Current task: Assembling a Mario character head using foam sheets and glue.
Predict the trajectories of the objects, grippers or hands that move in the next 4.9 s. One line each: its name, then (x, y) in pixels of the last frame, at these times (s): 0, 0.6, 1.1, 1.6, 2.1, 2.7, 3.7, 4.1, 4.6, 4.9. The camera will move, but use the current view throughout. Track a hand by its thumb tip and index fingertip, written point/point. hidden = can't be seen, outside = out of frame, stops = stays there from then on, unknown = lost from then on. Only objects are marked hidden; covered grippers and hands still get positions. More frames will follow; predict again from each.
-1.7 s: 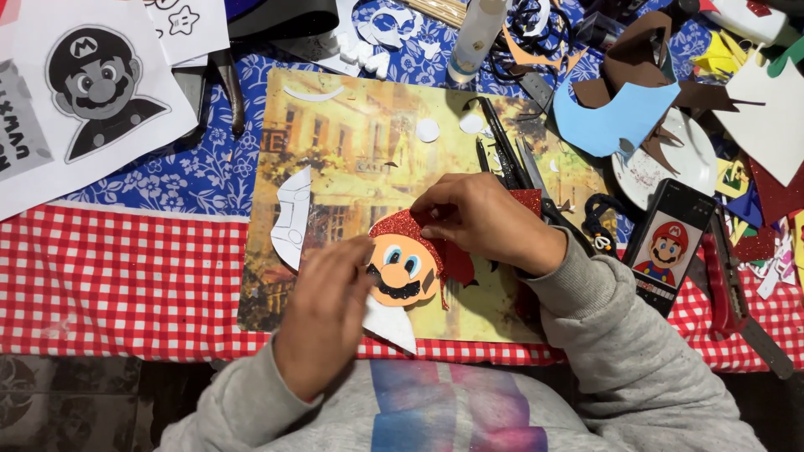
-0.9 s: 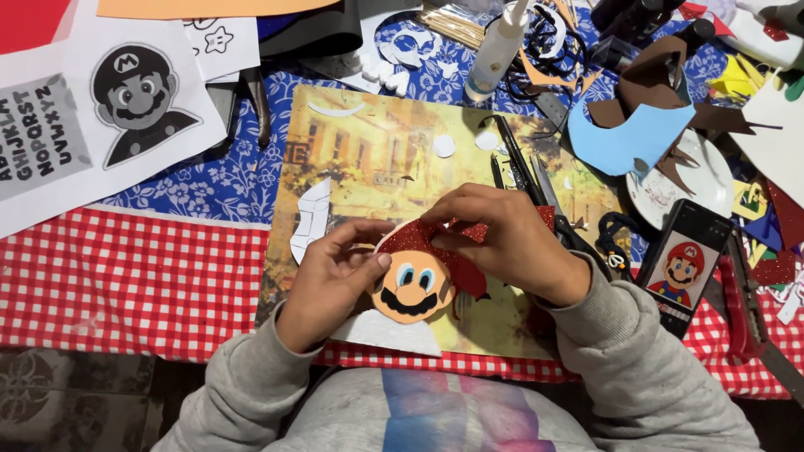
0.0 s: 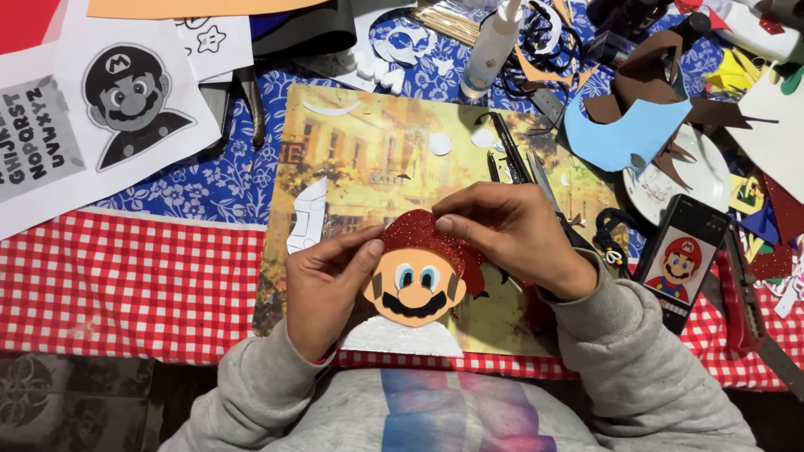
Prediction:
red glitter foam hat piece: (418, 230) (407, 219) (411, 220) (411, 221) (408, 221) stops
left hand: (378, 247)/(385, 226) (368, 245)/(371, 221) (363, 250)/(375, 226) (372, 254)/(376, 226) (367, 251)/(369, 224) (366, 253)/(368, 226) (368, 254)/(368, 225) (368, 254)/(368, 226) (361, 247)/(366, 220) (360, 250)/(365, 221)
right hand: (446, 224)/(438, 210) (442, 228)/(430, 207) (447, 227)/(435, 206) (448, 228)/(435, 207) (447, 233)/(433, 206) (444, 247)/(433, 207) (445, 231)/(429, 200) stops

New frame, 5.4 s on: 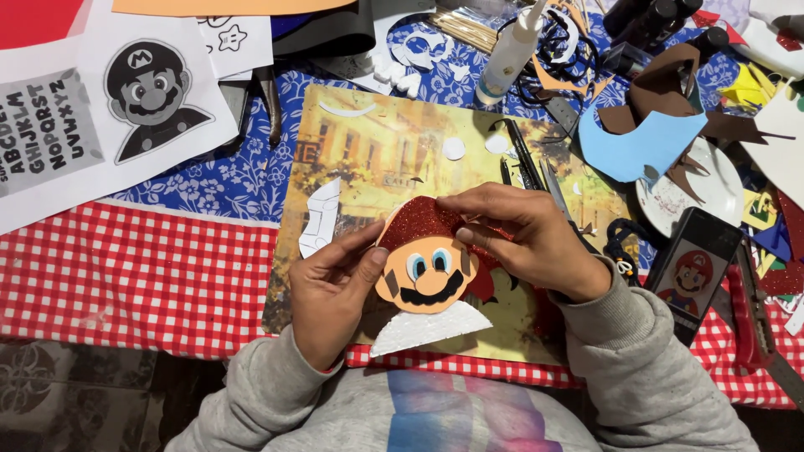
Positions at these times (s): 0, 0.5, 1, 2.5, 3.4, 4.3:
foam Mario head with white base: (426, 274) (424, 272) (418, 271) (344, 243) (368, 272) (425, 324)
red glitter foam hat piece: (422, 218) (422, 222) (418, 219) (338, 184) (373, 216) (436, 270)
left hand: (382, 255)/(382, 224) (382, 255)/(382, 225) (378, 241)/(376, 223) (290, 210)/(282, 195) (326, 235)/(325, 217) (395, 283)/(400, 262)
right hand: (461, 236)/(442, 204) (461, 241)/(444, 207) (456, 238)/(440, 205) (505, 320)/(513, 311) (441, 218)/(437, 198) (455, 269)/(445, 243)

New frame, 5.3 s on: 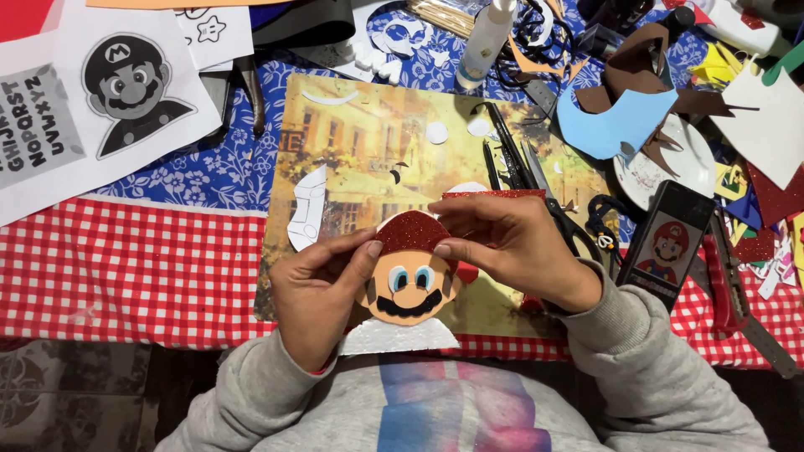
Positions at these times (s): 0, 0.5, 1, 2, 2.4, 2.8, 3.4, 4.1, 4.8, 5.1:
left hand: (374, 250)/(372, 231) (374, 251)/(372, 232) (361, 245)/(372, 228) (368, 252)/(376, 226) (371, 255)/(374, 226) (372, 256)/(373, 227) (365, 250)/(369, 225) (357, 246)/(363, 221) (362, 251)/(366, 225) (366, 249)/(370, 222)
right hand: (446, 248)/(432, 209) (443, 245)/(429, 211) (447, 238)/(434, 206) (449, 239)/(436, 205) (447, 234)/(433, 204) (449, 235)/(434, 201) (446, 239)/(442, 212) (448, 256)/(438, 232) stops

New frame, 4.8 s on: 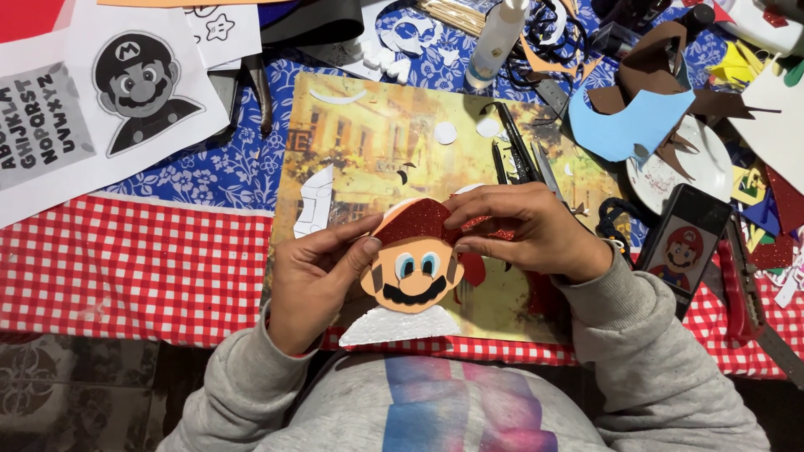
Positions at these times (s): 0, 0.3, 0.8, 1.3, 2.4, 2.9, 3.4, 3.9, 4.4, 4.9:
left hand: (375, 246)/(379, 220) (378, 244)/(383, 218) (376, 242)/(381, 216) (373, 236)/(379, 210) (374, 243)/(380, 203) (372, 252)/(402, 208) (376, 257)/(406, 226) (378, 252)/(381, 211) (378, 239)/(380, 212) (387, 233)/(385, 210)

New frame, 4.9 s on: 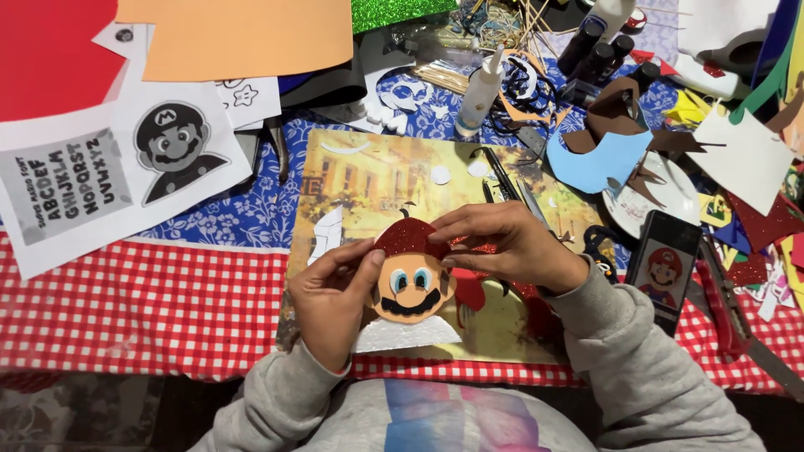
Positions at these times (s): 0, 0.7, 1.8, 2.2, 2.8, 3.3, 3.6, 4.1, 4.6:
foam Mario head with white base: (410, 286) (395, 278) (400, 279) (379, 271) (384, 303) (399, 313) stops
red glitter foam hat piece: (410, 235) (403, 226) (403, 225) (381, 214) (390, 250) (399, 261) (405, 248) (395, 267) (368, 292)
left hand: (379, 259)/(377, 239) (369, 247)/(366, 230) (364, 242)/(368, 229) (340, 234)/(343, 221) (355, 261)/(357, 249) (372, 274)/(371, 262) (396, 293)/(393, 261) (390, 289)/(386, 270) (376, 316)/(366, 285)
right hand: (449, 264)/(432, 239) (444, 242)/(439, 229) (444, 239)/(444, 222) (479, 203)/(465, 194) (470, 249)/(472, 242) (420, 265)/(420, 243) (425, 254)/(422, 235) (413, 266)/(405, 247) (469, 118)/(515, 82)

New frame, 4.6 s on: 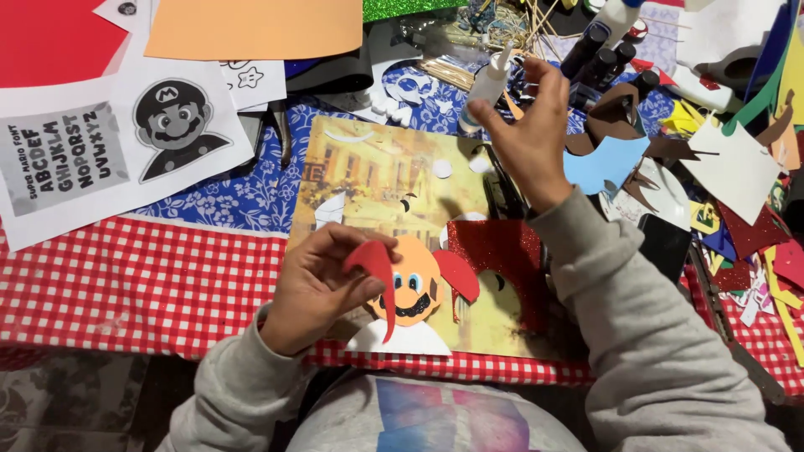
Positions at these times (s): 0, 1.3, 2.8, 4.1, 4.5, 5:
red glitter foam hat piece: (373, 262) (405, 247) (475, 165) (427, 216) (426, 225) (425, 223)
left hand: (380, 285)/(371, 255) (398, 262)/(401, 205) (447, 320)/(383, 236) (348, 270)/(413, 241) (355, 282)/(421, 250) (353, 282)/(427, 251)
right hand: (475, 106)/(520, 75) (455, 207)/(452, 190) (505, 183)/(498, 172) (464, 233)/(461, 219) (464, 239)/(462, 223) (462, 240)/(462, 220)

